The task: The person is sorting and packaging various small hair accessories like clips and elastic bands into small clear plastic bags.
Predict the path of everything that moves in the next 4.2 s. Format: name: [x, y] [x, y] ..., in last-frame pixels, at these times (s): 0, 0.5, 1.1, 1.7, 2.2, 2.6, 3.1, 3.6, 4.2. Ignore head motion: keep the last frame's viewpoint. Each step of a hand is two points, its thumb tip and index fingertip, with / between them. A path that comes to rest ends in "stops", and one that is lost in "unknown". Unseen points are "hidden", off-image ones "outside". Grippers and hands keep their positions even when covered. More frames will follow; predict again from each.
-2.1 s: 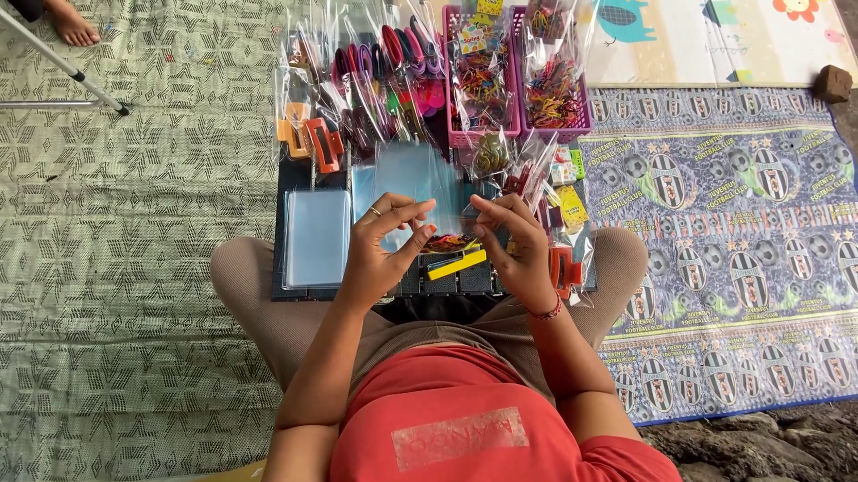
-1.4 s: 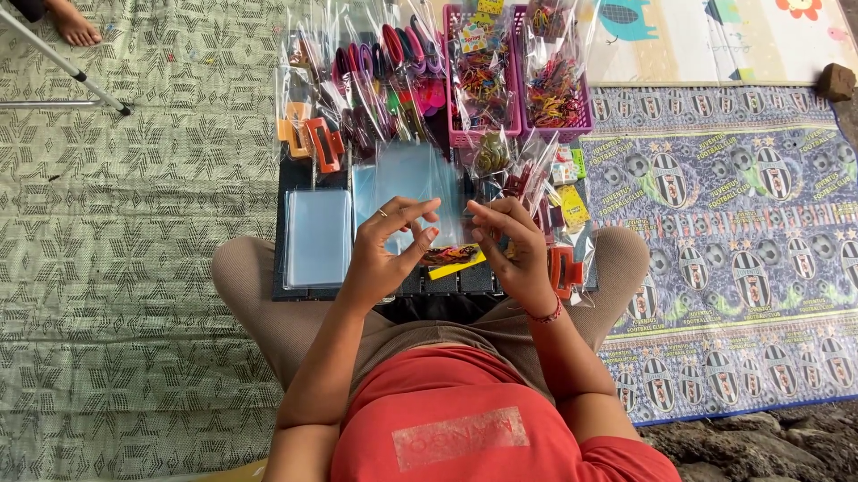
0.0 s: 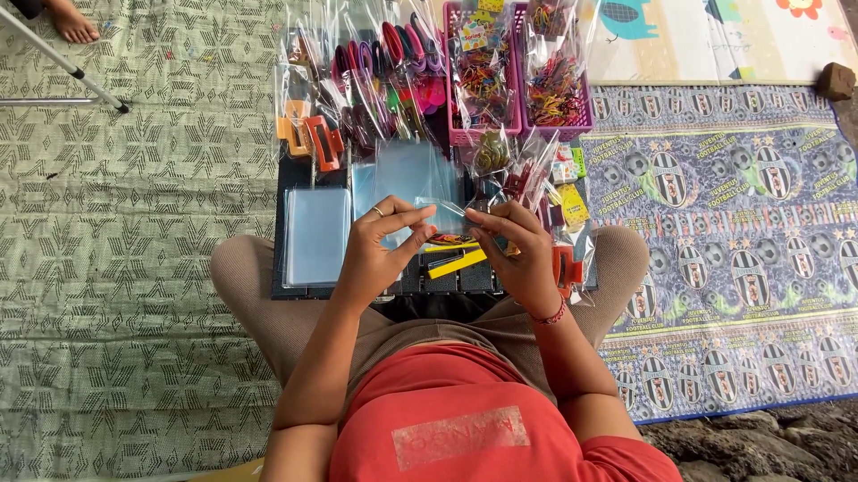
clear bag of colorful elastic bands: [449, 233] [450, 232] [453, 234] [453, 243] [451, 243] [454, 252] [454, 239] [455, 231] [439, 238]
left hand: [432, 229]/[437, 209] [430, 226]/[434, 219] [433, 230]/[438, 224] [434, 235]/[439, 228] [435, 237]/[440, 234] [431, 236]/[448, 231] [442, 237]/[449, 213] [438, 228]/[440, 224] [424, 229]/[422, 225]
right hand: [476, 225]/[466, 205] [474, 225]/[464, 209] [477, 228]/[465, 217] [471, 230]/[463, 220] [471, 233]/[465, 228] [482, 232]/[464, 225] [475, 232]/[460, 208] [528, 208]/[524, 183] [576, 204]/[585, 201]

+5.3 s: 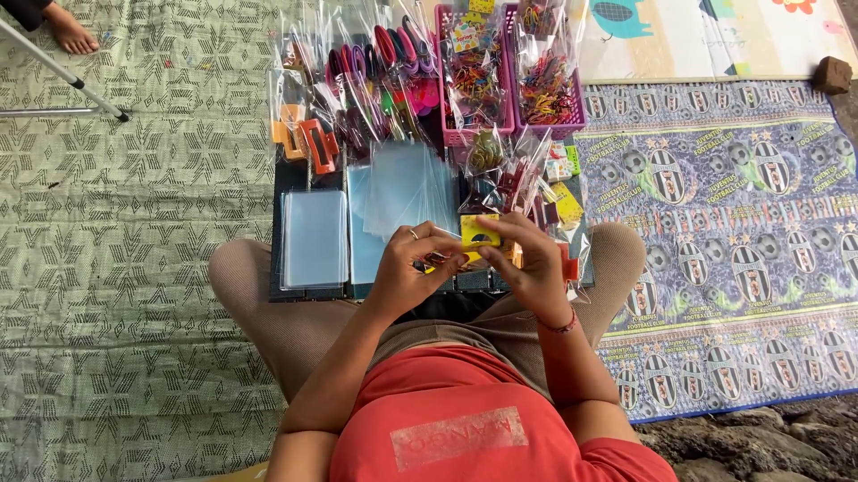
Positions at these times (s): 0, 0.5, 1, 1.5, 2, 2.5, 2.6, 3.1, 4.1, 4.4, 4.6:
clear bag of colorful elastic bands: [438, 254] [433, 252] [430, 251] [436, 243] [441, 242] [448, 238] [448, 240] [448, 239] [432, 240] stops
yellow header card: [480, 232] [462, 244] [486, 233] [468, 221] [463, 219] [499, 199] [516, 191] [477, 209] [467, 217] [462, 222] [460, 224]
left hand: [465, 260]/[466, 249] [455, 254]/[456, 250] [437, 245]/[434, 212] [441, 237]/[443, 225] [436, 228]/[443, 223] [432, 229]/[438, 224] [431, 227]/[438, 223] [432, 227]/[439, 220] stops
right hand: [476, 249]/[476, 216] [472, 249]/[463, 237] [485, 237]/[480, 224] [467, 226]/[465, 218] [468, 224]/[463, 219] [507, 205]/[510, 195] [518, 197]/[503, 195] [470, 223]/[472, 221] [480, 219]/[476, 192] [478, 222]/[466, 197] [470, 225]/[462, 197]

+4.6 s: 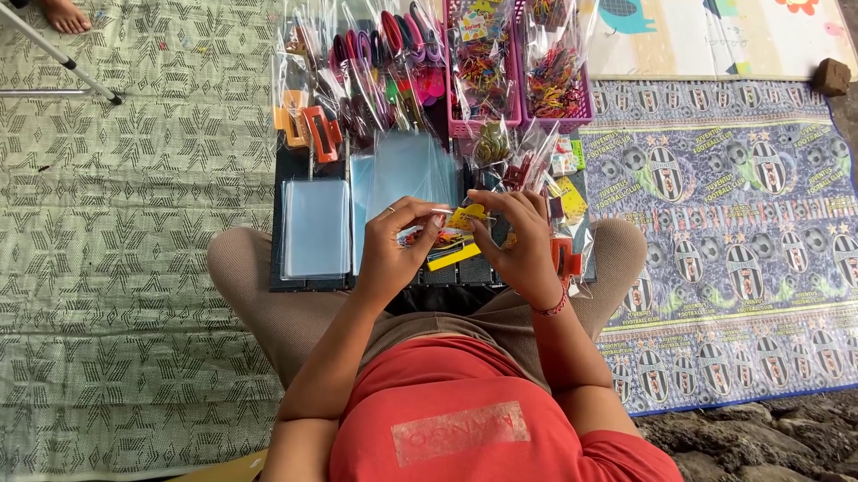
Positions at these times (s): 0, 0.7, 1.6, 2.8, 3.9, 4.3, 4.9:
clear bag of colorful elastic bands: [442, 233] [440, 232] [423, 225] [418, 224] [435, 227] stops
yellow header card: [466, 217] [462, 213] [422, 198] [418, 198] [452, 214] [459, 225] [462, 228]
yellow stapler: [454, 254] [454, 254] [445, 258] [497, 234] [466, 194] hidden hidden
left hand: [439, 218]/[448, 210] [448, 225]/[450, 210] [412, 209]/[407, 203] [408, 208]/[403, 202] [443, 222]/[440, 203] [447, 227]/[450, 196] [445, 229]/[451, 200]
right hand: [475, 218]/[469, 190] [468, 219]/[472, 188] [443, 272]/[442, 239] [501, 234]/[494, 213] [461, 201]/[472, 189] [454, 197]/[483, 212] [456, 199]/[486, 214]

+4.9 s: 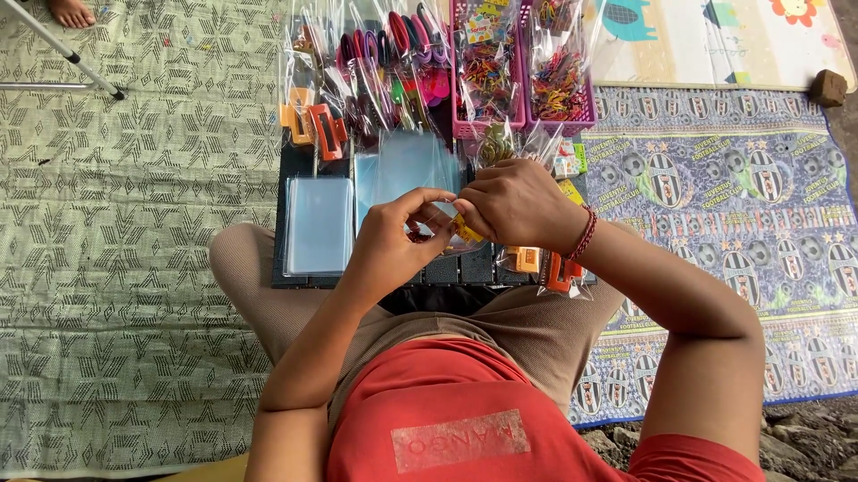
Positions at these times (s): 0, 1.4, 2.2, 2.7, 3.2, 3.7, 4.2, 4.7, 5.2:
clear bag of colorful elastic bands: [440, 230] [435, 222] [518, 54] [484, 33] [487, 40] stops
yellow header card: [466, 229] [444, 196] [562, 23] outside outside stops
yellow stapler: hidden [491, 188] [618, 39] [540, 125] [475, 198] [420, 258] [434, 272] [456, 268] [456, 268]
left hand: [448, 230]/[454, 201] [427, 212]/[428, 201] [391, 230]/[384, 206] [361, 242]/[354, 221] [356, 242]/[353, 226] [367, 223]/[364, 205] [328, 207]/[317, 188] [316, 227]/[309, 212] [320, 232]/[318, 221]
right hand: [459, 200]/[488, 215] [464, 203]/[461, 179] [578, 36]/[594, 29] outside unknown

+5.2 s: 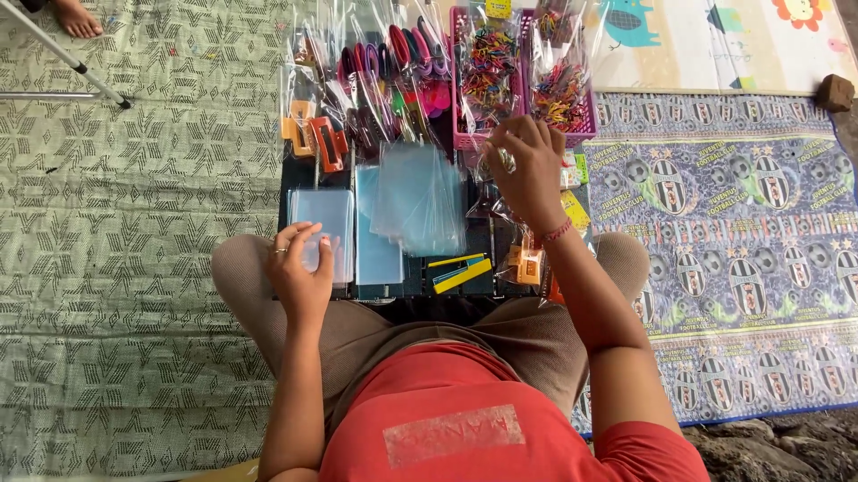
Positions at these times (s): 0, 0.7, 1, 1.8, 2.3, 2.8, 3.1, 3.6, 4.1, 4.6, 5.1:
clear bag of red and yellow elastic bands: [560, 99] [561, 106] [562, 106] [456, 238] [450, 248] [449, 250] [440, 243] [445, 240] stops
left hand: [326, 241]/[324, 229] [316, 248]/[311, 235] [354, 238]/[352, 224] [455, 258]/[453, 228] [450, 257]/[453, 241] [420, 228]/[398, 205] [410, 225]/[423, 217] [423, 234]/[419, 201] [429, 229]/[433, 204] [431, 227]/[433, 207] [428, 222]/[436, 217]
right hand: [487, 142]/[491, 151] [599, 78]/[598, 76] [603, 70]/[600, 74] [477, 207]/[470, 202] [469, 219]/[466, 213] [476, 216]/[484, 201] [463, 221]/[452, 209] [464, 225]/[456, 201] [472, 224]/[464, 199] [478, 221]/[469, 200] [476, 220]/[465, 212]

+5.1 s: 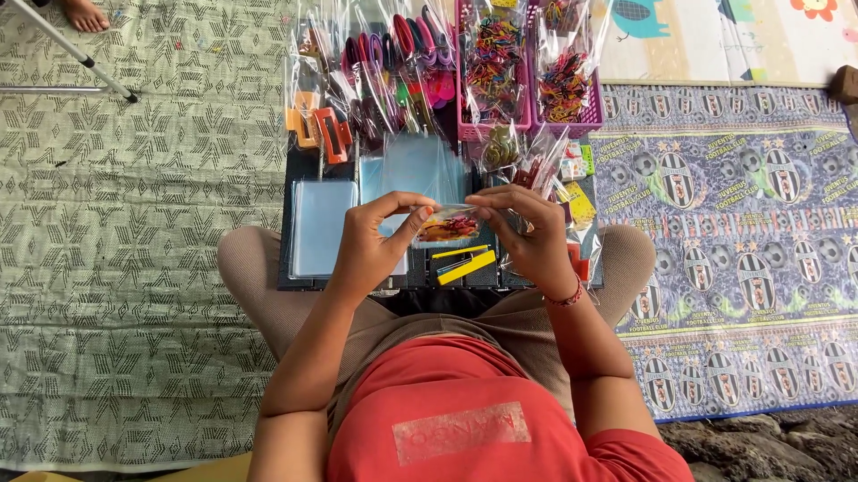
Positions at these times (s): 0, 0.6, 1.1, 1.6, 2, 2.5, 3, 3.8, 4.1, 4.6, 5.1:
clear bag of red and yellow elastic bands: [450, 225] [452, 231] [455, 226] [454, 232] [428, 233] [418, 240] [416, 242] [416, 251] [430, 245] [441, 244] [447, 245]
yellow header card: [579, 204] [579, 204] [579, 204] [579, 204] [579, 204] [582, 204] [585, 202] [592, 176] [507, 218] [484, 221] [477, 224]
left hand: [429, 210]/[437, 205] [434, 214]/[450, 206] [438, 217]/[439, 187] [447, 224]/[449, 219] [424, 223]/[422, 225] [416, 229]/[415, 233] [416, 230]/[416, 235] [432, 234]/[431, 240] [443, 236]/[459, 234] [471, 241]/[475, 231] [468, 238]/[471, 225]
right hand: [478, 208]/[466, 200] [481, 210]/[462, 200] [483, 213]/[460, 196] [482, 218]/[460, 202] [608, 170]/[604, 159] [579, 205]/[591, 203] [593, 199]/[598, 203] [605, 182]/[604, 170] [523, 217]/[514, 182] [499, 214]/[488, 196] [487, 222]/[473, 207]

